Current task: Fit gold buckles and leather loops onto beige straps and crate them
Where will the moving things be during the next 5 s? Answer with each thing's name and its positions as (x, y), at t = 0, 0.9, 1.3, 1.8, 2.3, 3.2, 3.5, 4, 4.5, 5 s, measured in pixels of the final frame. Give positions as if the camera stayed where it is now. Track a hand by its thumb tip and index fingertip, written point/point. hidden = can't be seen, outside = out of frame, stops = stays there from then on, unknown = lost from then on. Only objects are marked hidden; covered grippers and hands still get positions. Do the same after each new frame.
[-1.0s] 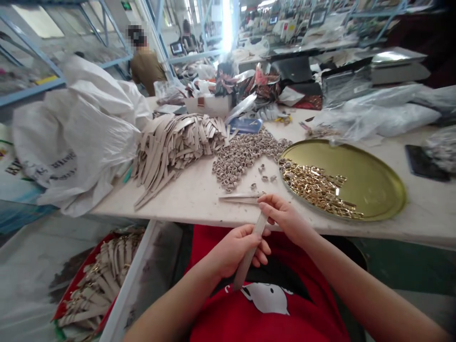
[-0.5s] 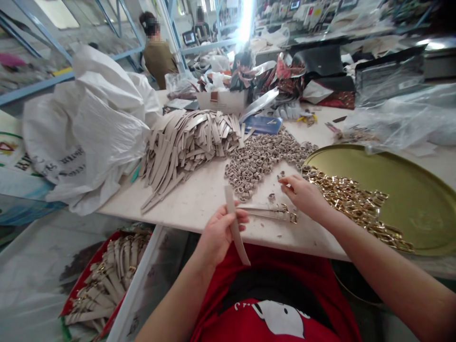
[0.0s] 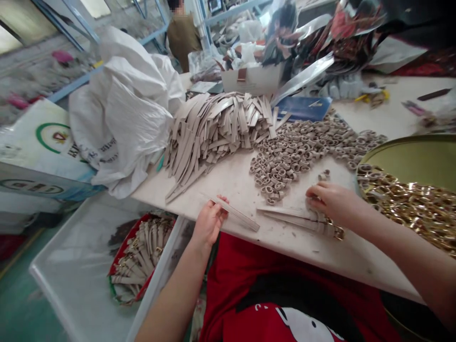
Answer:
beige leather strap: (232, 212) (275, 253) (288, 291) (275, 314) (278, 314) (312, 285) (319, 258) (307, 237) (310, 287) (310, 290)
small beige leather loop: (311, 202) (343, 263) (356, 304) (331, 322) (324, 331) (333, 290) (337, 259) (319, 234) (328, 267) (329, 263)
left hand: (221, 203)/(222, 199) (276, 258)/(273, 254) (307, 303)/(305, 279) (294, 329)/(301, 305) (300, 323)/(304, 325) (325, 281)/(322, 277) (333, 255)/(333, 251) (316, 233)/(319, 240) (330, 274)/(332, 264) (324, 285)/(328, 271)
right hand: (310, 200)/(310, 200) (345, 254)/(339, 257) (358, 292)/(348, 279) (340, 304)/(335, 298) (329, 325)/(323, 294) (330, 287)/(323, 276) (331, 260)/(330, 238) (395, 203)/(407, 213) (405, 222)/(397, 222) (399, 205)/(400, 207)

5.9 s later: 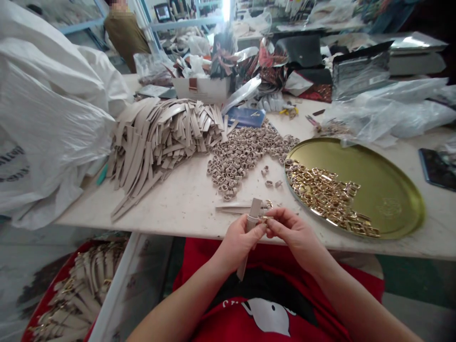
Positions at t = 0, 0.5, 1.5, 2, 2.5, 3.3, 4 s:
beige leather strap: (248, 239) (251, 264) (251, 248) (255, 253) (264, 263) (259, 252) (240, 221)
small beige leather loop: (252, 219) (254, 239) hidden hidden hidden hidden hidden
small beige leather loop: (278, 184) (278, 184) (278, 184) (278, 184) (278, 184) (278, 184) (268, 197)
gold metal buckle: (263, 219) (273, 244) (276, 235) (274, 239) (271, 255) (256, 250) (242, 218)
left hand: (267, 225)/(263, 227) (270, 246)/(265, 248) (259, 246)/(261, 253) (269, 250)/(269, 260) (277, 263)/(272, 267) (275, 256)/(255, 258) (251, 214)/(249, 222)
right hand: (265, 221)/(266, 219) (273, 256)/(271, 236) (281, 237)/(277, 228) (280, 235)/(276, 236) (282, 253)/(279, 259) (268, 250)/(272, 259) (267, 196)/(272, 203)

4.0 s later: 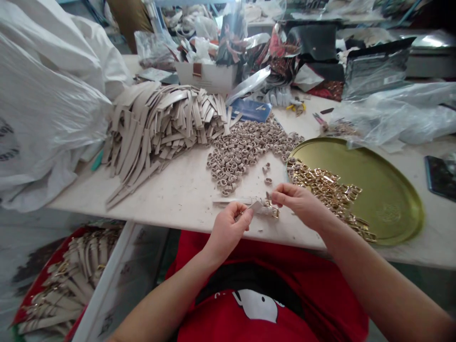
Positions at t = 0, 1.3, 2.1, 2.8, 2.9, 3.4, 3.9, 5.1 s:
beige leather strap: (239, 218) (251, 263) (254, 262) (249, 294) (249, 297) (249, 279) (252, 287) (241, 216)
small beige leather loop: hidden hidden (263, 255) (268, 278) (269, 281) (259, 273) (264, 286) hidden
small beige leather loop: (269, 196) (268, 266) (271, 254) (275, 280) (275, 283) (264, 275) (268, 286) hidden
gold metal buckle: (241, 215) (257, 257) (280, 241) (285, 272) (287, 273) (275, 272) (279, 280) hidden
left hand: (251, 212)/(248, 219) (265, 267)/(257, 262) (278, 265)/(269, 257) (280, 293)/(274, 281) (282, 298)/(275, 286) (273, 286)/(266, 280) (273, 290)/(269, 285) (198, 196)/(200, 193)
right hand: (268, 195)/(272, 202) (276, 274)/(267, 270) (273, 243)/(272, 238) (280, 279)/(280, 278) (278, 284)/(280, 281) (267, 275)/(268, 275) (270, 287)/(273, 290) (251, 218)/(249, 201)

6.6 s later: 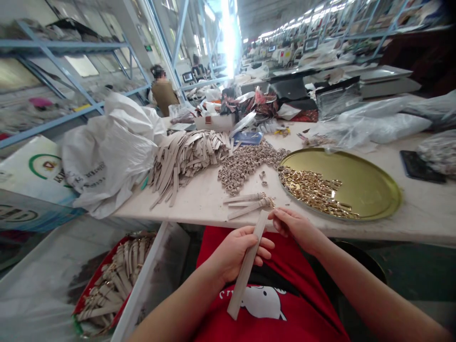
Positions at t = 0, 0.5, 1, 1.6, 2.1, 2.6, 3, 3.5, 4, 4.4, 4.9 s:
beige leather strap: (249, 263) (240, 229) (231, 203) (232, 213) (228, 213) (230, 218) (232, 218) (235, 222) (237, 227) (238, 208) (245, 207)
small beige leather loop: (264, 183) (264, 183) (264, 183) (264, 183) (264, 183) (265, 183) (261, 184) (257, 199) (253, 213) (243, 205) (243, 207)
left hand: (261, 240)/(269, 235) (249, 215)/(255, 210) (231, 193)/(231, 186) (236, 202)/(244, 202) (237, 199)/(241, 198) (238, 202)/(243, 199) (238, 195)/(246, 198) (247, 211)/(248, 216) (249, 223)/(255, 230) (245, 204)/(248, 212) (251, 202)/(252, 212)
right hand: (273, 210)/(271, 221) (253, 195)/(258, 205) (241, 206)/(245, 214) (251, 186)/(257, 195) (260, 173)/(264, 175) (265, 185)/(264, 185) (260, 185)/(263, 185) (256, 197)/(258, 197) (252, 208)/(254, 211) (267, 188)/(268, 189) (296, 173)/(296, 176)

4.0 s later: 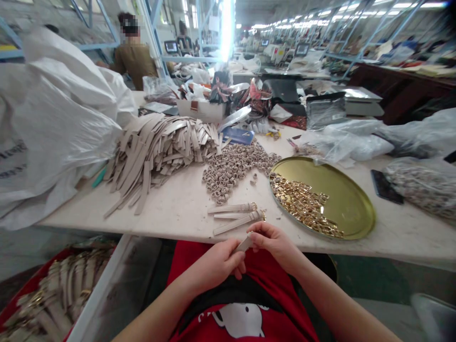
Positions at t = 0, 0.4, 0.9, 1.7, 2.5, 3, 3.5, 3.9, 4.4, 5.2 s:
beige leather strap: (229, 256) (230, 228) (238, 226) (233, 237) (233, 244) (235, 242) (233, 250) (224, 223) (224, 222) (219, 230)
small beige leather loop: (250, 237) (236, 224) (236, 227) (236, 234) (236, 241) hidden hidden hidden hidden hidden
small beige leather loop: (253, 181) (253, 181) (253, 181) (253, 181) (253, 181) (253, 181) (253, 181) (256, 178) (255, 177) (240, 217)
gold metal buckle: hidden hidden (287, 183) (253, 236) (245, 231) (242, 237) (235, 242) hidden hidden hidden
left hand: (246, 253)/(251, 260) (240, 224)/(241, 233) (246, 220)/(246, 232) (247, 233)/(246, 237) (241, 243)/(243, 244) (244, 241)/(242, 247) (248, 247)/(245, 241) (232, 216)/(233, 223) (231, 215)/(232, 222) (232, 222)/(233, 228)
right hand: (251, 235)/(251, 234) (266, 205)/(265, 204) (290, 184)/(289, 187) (246, 248)/(243, 227) (244, 237)/(243, 233) (248, 232)/(250, 239) (256, 235)/(252, 253) (255, 176)/(254, 175) (256, 177)/(252, 177) (245, 218)/(240, 213)

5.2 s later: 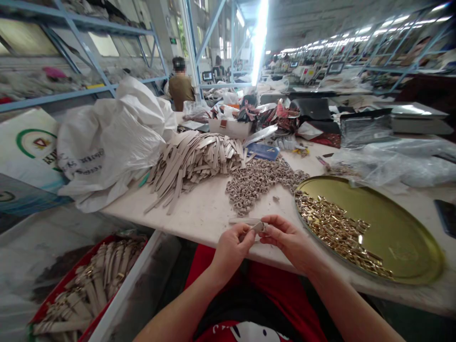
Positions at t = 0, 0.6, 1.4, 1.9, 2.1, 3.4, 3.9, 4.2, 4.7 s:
beige leather strap: (241, 237) (244, 247) (246, 261) (249, 277) (249, 282) (255, 237) (257, 234) (258, 232) (260, 228)
beige leather strap: hidden hidden hidden hidden hidden (182, 180) (246, 230) (244, 250) (236, 246)
small beige leather loop: hidden hidden (258, 256) (258, 273) (259, 282) hidden hidden hidden (270, 225)
small beige leather loop: (262, 228) (254, 242) (263, 257) (263, 273) (263, 283) hidden hidden hidden (274, 224)
gold metal buckle: hidden (247, 240) (269, 249) (278, 267) (275, 277) hidden hidden hidden (279, 224)
left hand: (254, 231)/(254, 238) (252, 247)/(256, 240) (262, 261)/(260, 258) (269, 282)/(268, 274) (267, 280)/(264, 283) (182, 194)/(181, 195) (232, 236)/(232, 240) (256, 253)/(252, 239) (250, 227)/(250, 225)
right hand: (267, 229)/(262, 224) (259, 242)/(258, 238) (263, 250)/(268, 258) (267, 269)/(266, 272) (265, 276)/(264, 280) (262, 229)/(263, 213) (282, 221)/(272, 218) (268, 225)/(264, 224) (273, 196)/(274, 198)

